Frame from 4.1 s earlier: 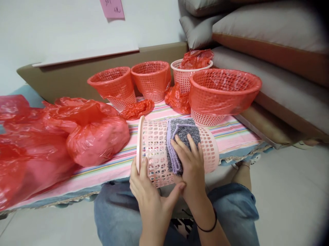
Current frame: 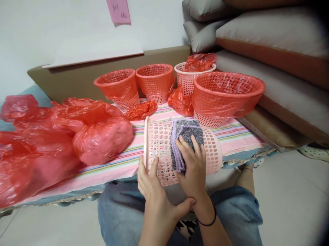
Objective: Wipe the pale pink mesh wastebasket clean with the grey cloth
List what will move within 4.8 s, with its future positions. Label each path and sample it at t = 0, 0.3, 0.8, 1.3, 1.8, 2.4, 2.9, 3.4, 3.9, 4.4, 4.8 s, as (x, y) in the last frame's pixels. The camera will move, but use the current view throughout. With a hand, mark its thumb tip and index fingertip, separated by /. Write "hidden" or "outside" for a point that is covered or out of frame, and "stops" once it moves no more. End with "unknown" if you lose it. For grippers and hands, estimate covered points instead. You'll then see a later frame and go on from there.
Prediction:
left hand: (186, 194)/(156, 159) (179, 186)/(159, 159) (187, 195)/(156, 158) (189, 190)/(156, 157) (176, 178)/(157, 158) (182, 194)/(159, 160) (179, 185)/(159, 158) (173, 178)/(160, 157) (183, 188)/(160, 157) (169, 175)/(161, 158) (173, 175)/(161, 158)
right hand: (179, 164)/(175, 141) (178, 164)/(175, 141) (179, 164)/(175, 141) (177, 164)/(175, 141) (178, 161)/(175, 140) (178, 163)/(175, 141) (177, 163)/(175, 140) (179, 158)/(175, 140) (177, 163)/(176, 140) (179, 157)/(175, 141) (179, 158)/(175, 141)

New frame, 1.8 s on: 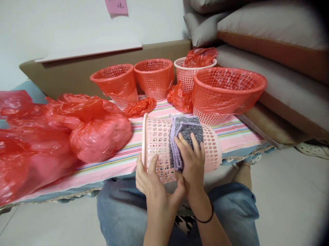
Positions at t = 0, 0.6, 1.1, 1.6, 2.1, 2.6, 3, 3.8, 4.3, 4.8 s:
pale pink mesh wastebasket: (179, 148) (180, 148) (179, 148) (179, 147) (179, 147) (179, 147) (179, 147) (179, 149) (178, 154) (179, 155)
grey cloth with purple trim: (186, 140) (186, 139) (186, 139) (186, 139) (186, 139) (186, 140) (186, 140) (186, 141) (188, 148) (187, 150)
left hand: (175, 176)/(156, 156) (181, 191)/(157, 157) (178, 182)/(158, 156) (172, 176)/(159, 155) (182, 185)/(159, 155) (168, 173)/(160, 156) (172, 172)/(160, 156) (171, 173)/(156, 159) (149, 161)/(150, 156) (149, 160)/(151, 162)
right hand: (177, 158)/(174, 138) (177, 161)/(175, 138) (176, 161)/(174, 137) (178, 156)/(175, 137) (176, 161)/(175, 138) (179, 155)/(174, 138) (179, 156)/(174, 138) (179, 158)/(174, 139) (185, 171)/(176, 147) (186, 172)/(176, 150)

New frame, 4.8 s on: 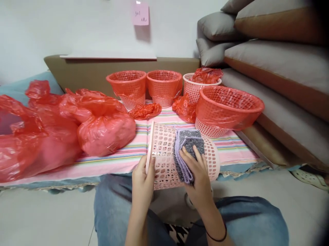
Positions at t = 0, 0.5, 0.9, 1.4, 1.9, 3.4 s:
grey cloth with purple trim: (189, 154) (215, 153) (163, 154) (213, 152) (165, 153) (208, 152)
left hand: (154, 157)/(155, 160) (153, 158)/(154, 158) (147, 155)/(154, 153) (146, 162)/(154, 165) (146, 159)/(153, 153) (146, 161)/(154, 165)
right hand: (185, 174)/(179, 152) (212, 167)/(209, 151) (166, 175)/(153, 157) (207, 166)/(206, 149) (166, 174)/(157, 156) (204, 167)/(203, 150)

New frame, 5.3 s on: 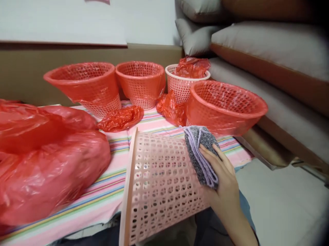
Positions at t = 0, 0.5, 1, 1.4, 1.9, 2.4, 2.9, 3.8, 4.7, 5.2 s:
pale pink mesh wastebasket: (167, 181) (175, 182) (174, 187) (174, 206) (190, 228) (179, 219) (185, 221) (179, 218) (165, 211) (171, 210)
grey cloth with purple trim: (203, 154) (205, 155) (205, 158) (206, 178) (163, 235) (218, 182) (162, 219) (208, 178) (211, 182) (151, 245)
right hand: (200, 173)/(199, 149) (205, 178)/(200, 154) (200, 179)/(198, 156) (207, 206)/(197, 182) outside (220, 201)/(215, 178) outside/(160, 218) (202, 200)/(206, 174) (213, 212)/(208, 186) outside

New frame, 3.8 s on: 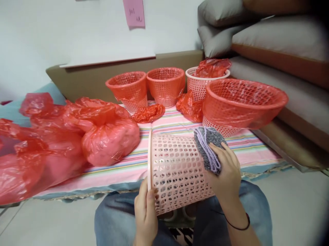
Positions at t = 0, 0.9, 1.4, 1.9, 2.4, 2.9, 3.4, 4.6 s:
pale pink mesh wastebasket: (185, 169) (176, 156) (180, 160) (180, 160) (180, 159) (179, 161) (178, 162) (176, 166)
grey cloth with purple trim: (210, 148) (211, 149) (167, 166) (166, 168) (166, 170) (192, 157) (192, 158) (202, 154)
left hand: (150, 186)/(153, 173) (160, 178)/(160, 176) (150, 182)/(156, 168) (146, 160)/(153, 150) (145, 168)/(156, 163) (146, 168)/(156, 164) (146, 170)/(156, 166) (149, 180)/(160, 175)
right hand: (203, 162)/(209, 146) (211, 170)/(207, 150) (167, 193)/(153, 172) (164, 170)/(156, 150) (162, 174)/(153, 152) (186, 150)/(192, 138) (178, 157)/(191, 140) (196, 153)/(198, 138)

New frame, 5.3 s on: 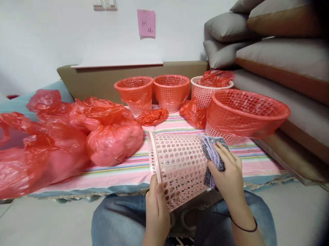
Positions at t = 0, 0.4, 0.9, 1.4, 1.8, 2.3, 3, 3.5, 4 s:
grey cloth with purple trim: (214, 159) (176, 164) (220, 157) (190, 162) (199, 162) (211, 157) (210, 155) (178, 159) (215, 153)
right hand: (210, 158)/(212, 144) (174, 174)/(169, 154) (215, 154)/(217, 141) (186, 167)/(185, 147) (191, 164)/(193, 146) (209, 156)/(208, 142) (208, 154)/(207, 140) (174, 168)/(170, 148) (212, 150)/(211, 138)

